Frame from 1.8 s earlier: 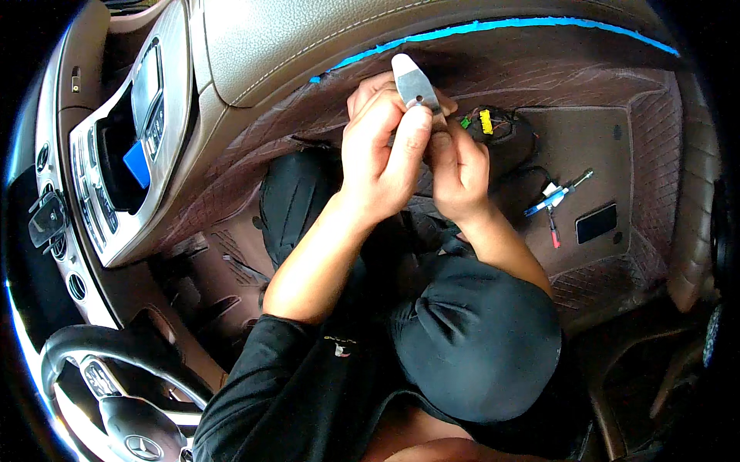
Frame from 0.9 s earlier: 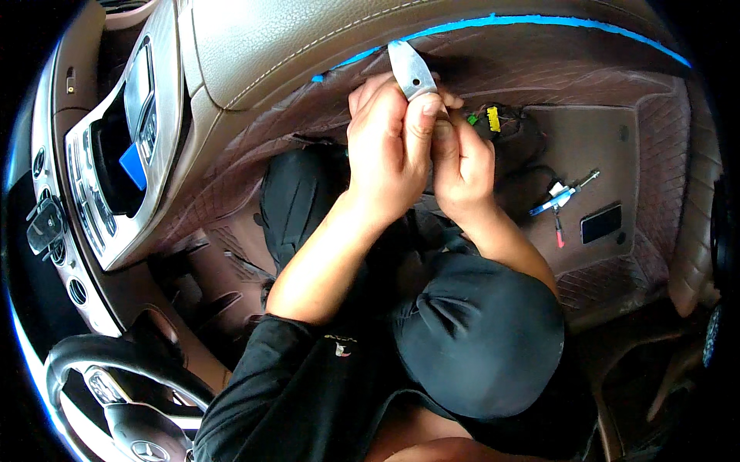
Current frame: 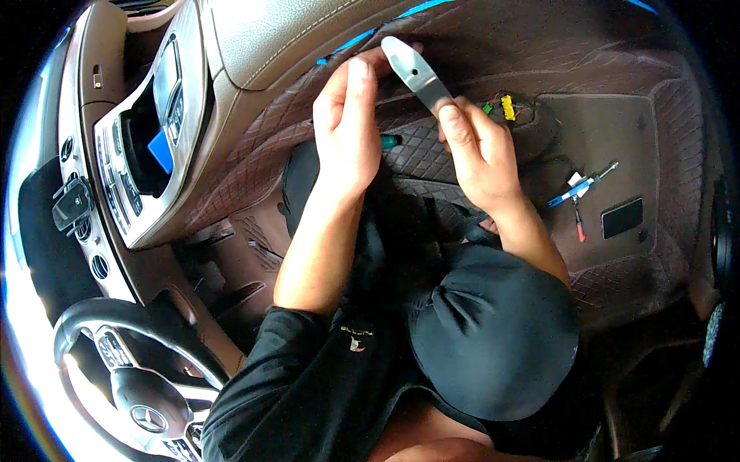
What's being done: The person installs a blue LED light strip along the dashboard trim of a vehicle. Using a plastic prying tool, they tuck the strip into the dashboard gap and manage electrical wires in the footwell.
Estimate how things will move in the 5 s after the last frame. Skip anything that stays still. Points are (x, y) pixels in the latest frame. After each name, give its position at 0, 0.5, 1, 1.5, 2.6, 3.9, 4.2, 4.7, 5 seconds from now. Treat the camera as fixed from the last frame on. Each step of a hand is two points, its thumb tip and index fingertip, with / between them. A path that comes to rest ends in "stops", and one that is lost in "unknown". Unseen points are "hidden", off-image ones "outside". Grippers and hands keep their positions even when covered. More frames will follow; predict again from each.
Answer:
silver flat pry tool: (432, 92) (409, 90) (403, 79) (427, 81) (412, 68) (389, 88) (385, 81) (388, 81) (391, 65)
long blue strip: (437, 2) outside (466, 3) outside (422, 12) (330, 56) (337, 51) (337, 51) (325, 59)
left hand: (362, 58)/(399, 44) (393, 74)/(414, 54) (392, 65)/(415, 64) (414, 76)/(432, 75) (417, 61)/(435, 70) (394, 77)/(407, 79) (388, 79)/(404, 80) (397, 77)/(412, 83) (407, 62)/(419, 64)
right hand: (442, 110)/(440, 125) (418, 108)/(425, 122) (413, 103)/(411, 99) (436, 108)/(438, 118) (437, 94)/(433, 94) (409, 106)/(411, 110) (402, 105)/(402, 107) (406, 102)/(410, 105) (412, 89)/(411, 88)

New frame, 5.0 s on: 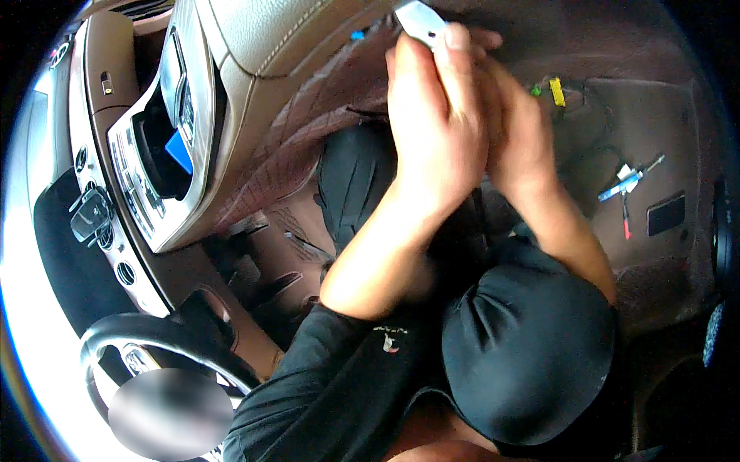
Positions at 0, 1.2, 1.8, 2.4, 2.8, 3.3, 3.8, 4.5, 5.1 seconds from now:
silver flat pry tool: (439, 42) (419, 54) (437, 63) (445, 58) (426, 66) (427, 46) (516, 83) (455, 86) (423, 60)
long blue strip: (360, 35) outside (358, 37) (359, 36) hidden hidden hidden hidden hidden
left hand: (463, 38)/(474, 41) (428, 43)/(447, 47) (454, 64)/(468, 59) (457, 55)/(473, 56) (433, 63)/(454, 68) (442, 42)/(451, 52) (378, 46)/(368, 51) (433, 111)/(438, 100) (425, 58)/(438, 73)
right hand: (466, 71)/(462, 69) (443, 75)/(443, 72) (460, 88)/(457, 81) (466, 80)/(459, 78) (448, 87)/(441, 81) (453, 67)/(448, 63) (517, 102)/(496, 109) (463, 101)/(466, 114) (440, 81)/(435, 65)

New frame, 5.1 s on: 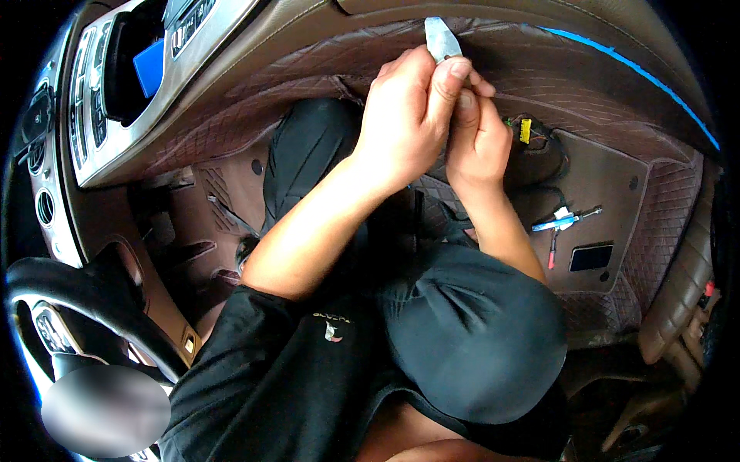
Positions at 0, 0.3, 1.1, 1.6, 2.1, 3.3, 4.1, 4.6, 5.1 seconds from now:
silver flat pry tool: (450, 64) (451, 52) (433, 59) (448, 73) (448, 55) (471, 65) (458, 62) (430, 77) (420, 64)
left hand: (463, 64)/(458, 80) (467, 50)/(466, 67) (446, 56)/(458, 73) (462, 72)/(472, 82) (464, 55)/(472, 70) (453, 46)/(472, 50) (449, 64)/(456, 60) (419, 82)/(427, 77) (415, 66)/(419, 65)
right hand: (454, 87)/(451, 72) (463, 81)/(456, 73) (442, 87)/(441, 69) (457, 97)/(449, 84) (455, 83)/(457, 63) (469, 80)/(463, 87) (457, 80)/(452, 69) (433, 96)/(429, 85) (423, 81)/(424, 73)

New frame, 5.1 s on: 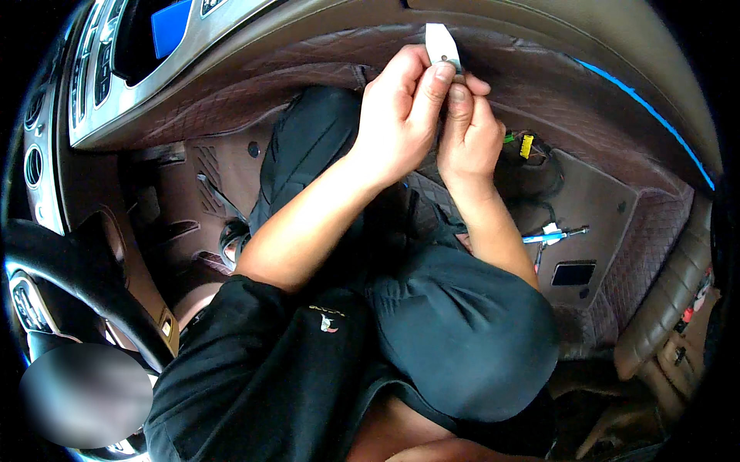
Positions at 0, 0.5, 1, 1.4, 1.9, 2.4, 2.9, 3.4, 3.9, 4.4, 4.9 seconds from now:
silver flat pry tool: (449, 68) (464, 72) (452, 73) (435, 66) (425, 74) (424, 53) (435, 103) (386, 64) (423, 100) (554, 139) (542, 124)
left hand: (446, 70)/(449, 70) (463, 78)/(466, 78) (449, 71)/(451, 75) (435, 63)/(437, 67) (428, 71)/(431, 71) (429, 52)/(433, 59) (372, 31)/(388, 50) (358, 53)/(371, 51) (376, 41)/(395, 48) (555, 88)/(557, 79) (535, 100)/(542, 92)
right hand: (448, 85)/(447, 77) (463, 94)/(458, 85) (453, 93)/(450, 79) (435, 86)/(435, 73) (430, 93)/(426, 79) (432, 78)/(429, 63) (441, 117)/(443, 137) (407, 87)/(412, 98) (437, 112)/(438, 124) (556, 151)/(540, 150) (543, 136)/(530, 141)

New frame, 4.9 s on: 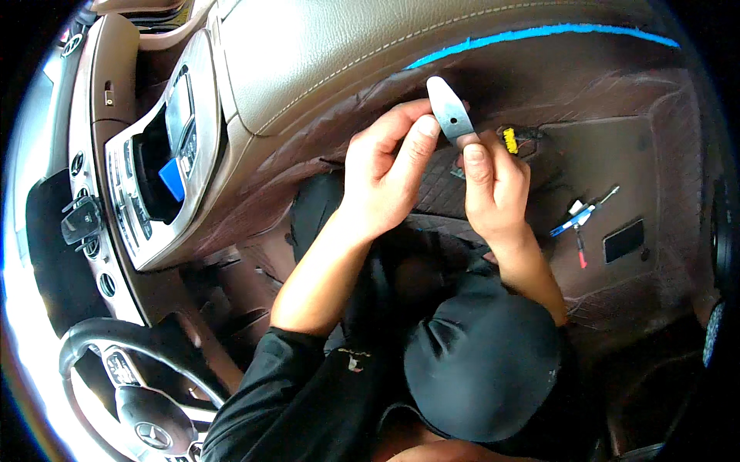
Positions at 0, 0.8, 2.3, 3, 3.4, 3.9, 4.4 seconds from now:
silver flat pry tool: (460, 131) (471, 103) (463, 106) (446, 94) (436, 114) (426, 106) (425, 93)
long blue strip: (543, 30) (553, 34) (543, 34) (480, 41) (453, 38) (445, 41) (434, 45)
left hand: (424, 121)/(441, 101) (460, 106)/(477, 91) (461, 112)/(483, 104) (449, 92)/(475, 86) (451, 117)/(473, 107) (432, 113)/(465, 113) (433, 90)/(464, 100)
right hand: (462, 143)/(463, 151) (473, 127)/(467, 128) (465, 122)/(457, 108) (451, 115)/(448, 113) (458, 140)/(457, 142) (450, 148)/(444, 132) (453, 133)/(450, 117)

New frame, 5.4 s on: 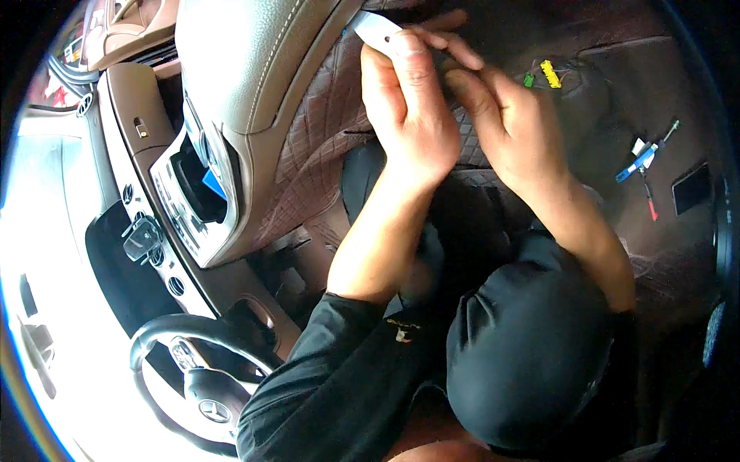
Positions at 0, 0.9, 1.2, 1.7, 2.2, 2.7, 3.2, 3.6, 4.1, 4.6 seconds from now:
silver flat pry tool: (399, 43) (396, 53) (487, 77) (550, 61) (502, 32) (487, 10) (475, 42) (462, 35) (460, 32) (433, 24)
long blue strip: (348, 31) outside hidden hidden hidden hidden outside outside outside outside
left hand: (394, 39)/(436, 41) (399, 51)/(419, 43) (385, 28)/(422, 27) (468, 3)/outside (478, 30)/(493, 9) (461, 1)/outside (486, 42)/(505, 45) (471, 30)/(493, 31) (475, 29)/(491, 30) (443, 24)/(473, 28)
right hand: (462, 82)/(457, 69) (438, 76)/(435, 61) (503, 93)/(501, 110) (559, 95)/(546, 102) (521, 65)/(517, 69) (513, 42)/(496, 44) (499, 65)/(483, 46) (488, 63)/(478, 43) (493, 57)/(493, 65) (474, 49)/(471, 38)

